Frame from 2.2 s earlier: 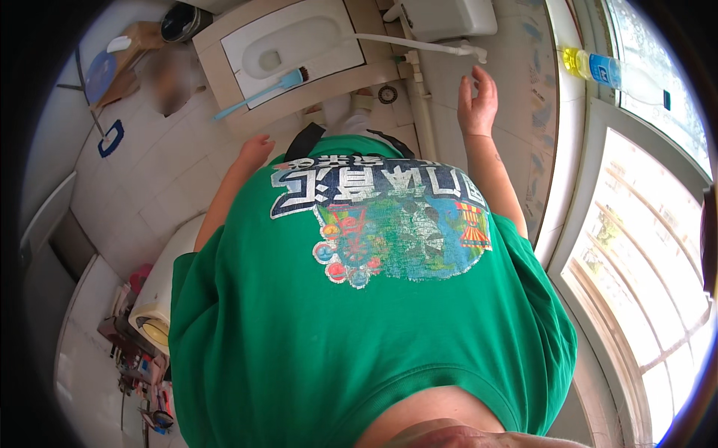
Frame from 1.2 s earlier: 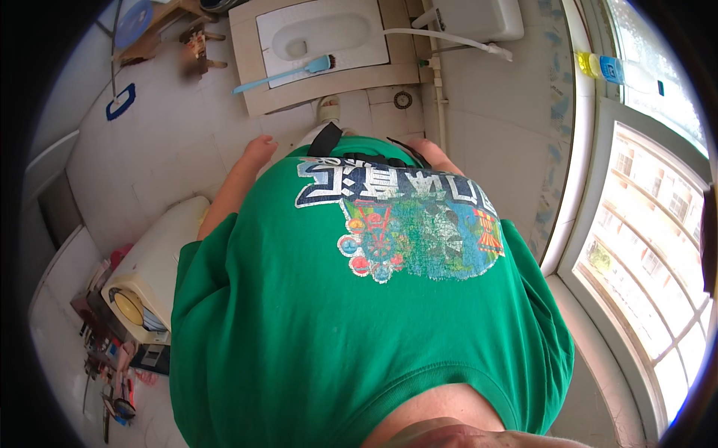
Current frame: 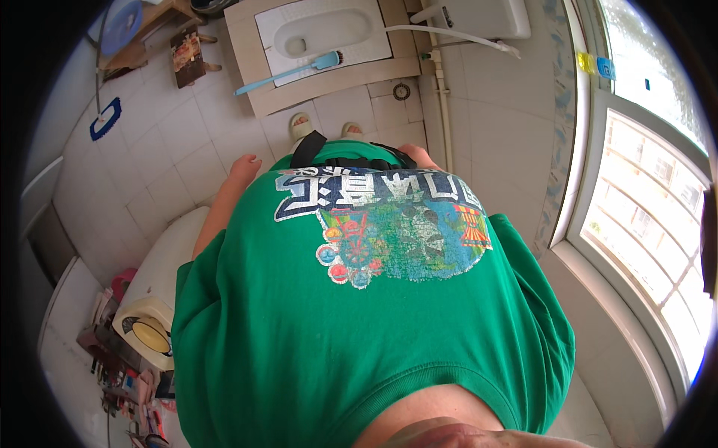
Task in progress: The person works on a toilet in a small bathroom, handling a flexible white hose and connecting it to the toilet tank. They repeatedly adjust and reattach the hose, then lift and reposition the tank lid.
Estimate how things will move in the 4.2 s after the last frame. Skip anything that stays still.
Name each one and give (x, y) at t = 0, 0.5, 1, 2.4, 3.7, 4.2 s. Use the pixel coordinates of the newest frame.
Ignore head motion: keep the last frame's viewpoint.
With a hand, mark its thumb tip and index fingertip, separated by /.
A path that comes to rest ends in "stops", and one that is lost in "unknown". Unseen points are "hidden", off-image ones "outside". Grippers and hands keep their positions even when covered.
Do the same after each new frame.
left hand: (260, 162)/(253, 157) (258, 153)/(251, 148) (244, 148)/(239, 140) (265, 95)/(262, 87) outside (425, 6)/outside
right hand: (394, 158)/(396, 153) (397, 156)/(400, 150) (390, 148)/(395, 143) (419, 120)/(417, 119) (423, 32)/(446, 34) (426, 34)/(427, 33)

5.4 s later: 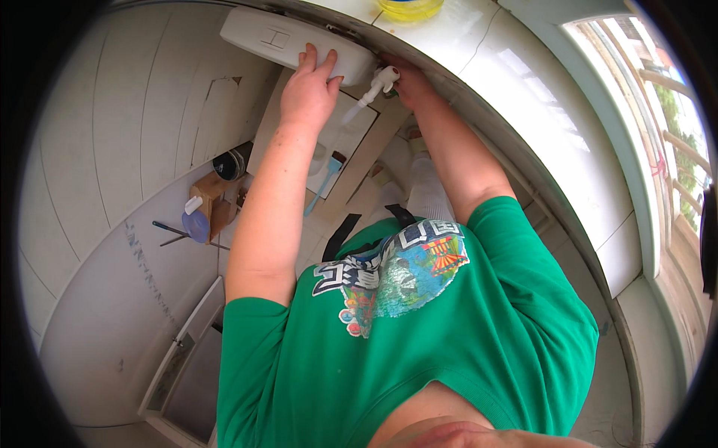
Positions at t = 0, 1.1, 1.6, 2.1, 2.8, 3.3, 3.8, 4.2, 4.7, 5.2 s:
left hand: (338, 77)/(336, 52) (344, 83)/(334, 56) (342, 83)/(334, 54) (342, 81)/(335, 54) (340, 78)/(333, 50) (344, 70)/(336, 45) (333, 61)/(311, 34) (345, 73)/(327, 43) (340, 60)/(328, 34) (343, 63)/(331, 34)
right hand: (389, 61)/(381, 54) (373, 48)/(368, 48) (379, 55)/(370, 48) (397, 62)/(386, 54) (397, 58)/(391, 59) (401, 85)/(399, 84) (419, 91)/(418, 90) (420, 96)/(418, 95) (438, 96)/(438, 97) (452, 104)/(451, 103)

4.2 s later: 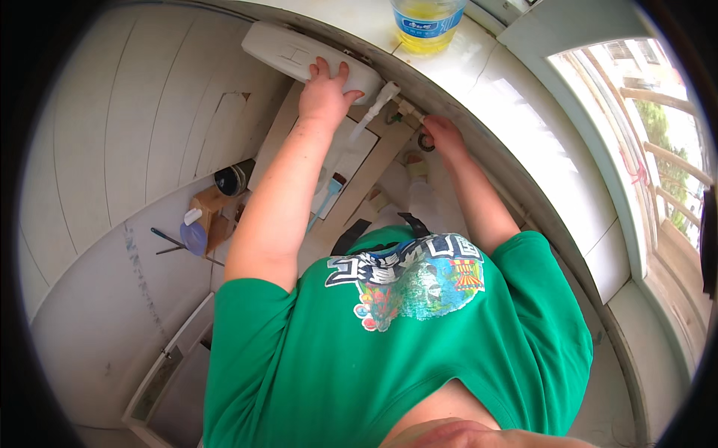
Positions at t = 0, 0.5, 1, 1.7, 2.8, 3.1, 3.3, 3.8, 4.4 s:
flexible white hose: (362, 123) (362, 123) (362, 123) (362, 123) (373, 94) (381, 104) (383, 106) (375, 113) (358, 120)
left hand: (358, 91)/(344, 62) (355, 78)/(345, 53) (358, 81)/(348, 53) (353, 239)/(347, 229) (379, 254)/(373, 249) (377, 248)/(373, 243) (375, 248)/(370, 244) (365, 227)/(360, 222) (342, 181)/(344, 180)
right hand: (426, 118)/(423, 117) (442, 118)/(441, 120) (455, 126)/(453, 126) (442, 139)/(443, 139) (416, 77)/(419, 75) (418, 84)/(417, 82) (418, 90)/(418, 85) (414, 94)/(413, 88) (399, 92)/(398, 90)

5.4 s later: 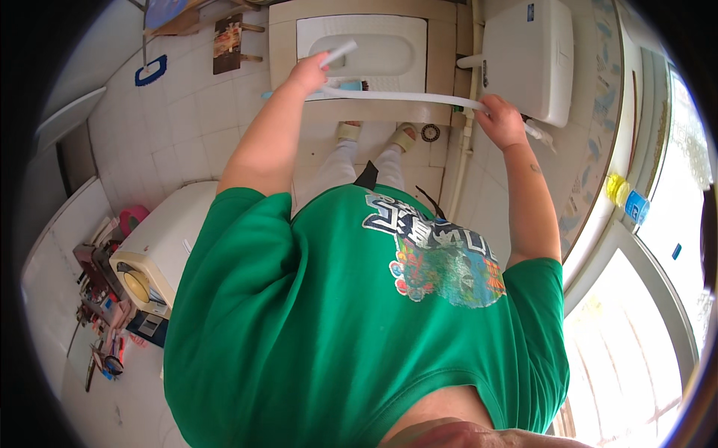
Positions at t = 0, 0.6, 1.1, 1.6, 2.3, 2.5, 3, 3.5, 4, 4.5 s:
flexible white hose: (406, 96) (456, 85) (460, 93) (463, 92) (424, 84) (423, 85) (417, 76) (465, 96) (462, 94) (481, 103)
left hand: (320, 71)/(330, 55) (317, 72)/(304, 77) (306, 134)/(302, 130) (311, 131)/(307, 126) (313, 89)/(325, 60) (319, 91)/(332, 63) (321, 66)/(317, 56) (324, 116)/(322, 101) (303, 150)/(301, 140) (311, 146)/(309, 136)
right hand: (483, 111)/(484, 108) (480, 104)/(486, 99) (478, 103)/(476, 95) (476, 106)/(477, 98) (491, 111)/(495, 106) (493, 113)/(496, 108) (485, 115)/(490, 109) (479, 106)/(478, 101) (472, 104)/(471, 90) (456, 141)/(456, 127)

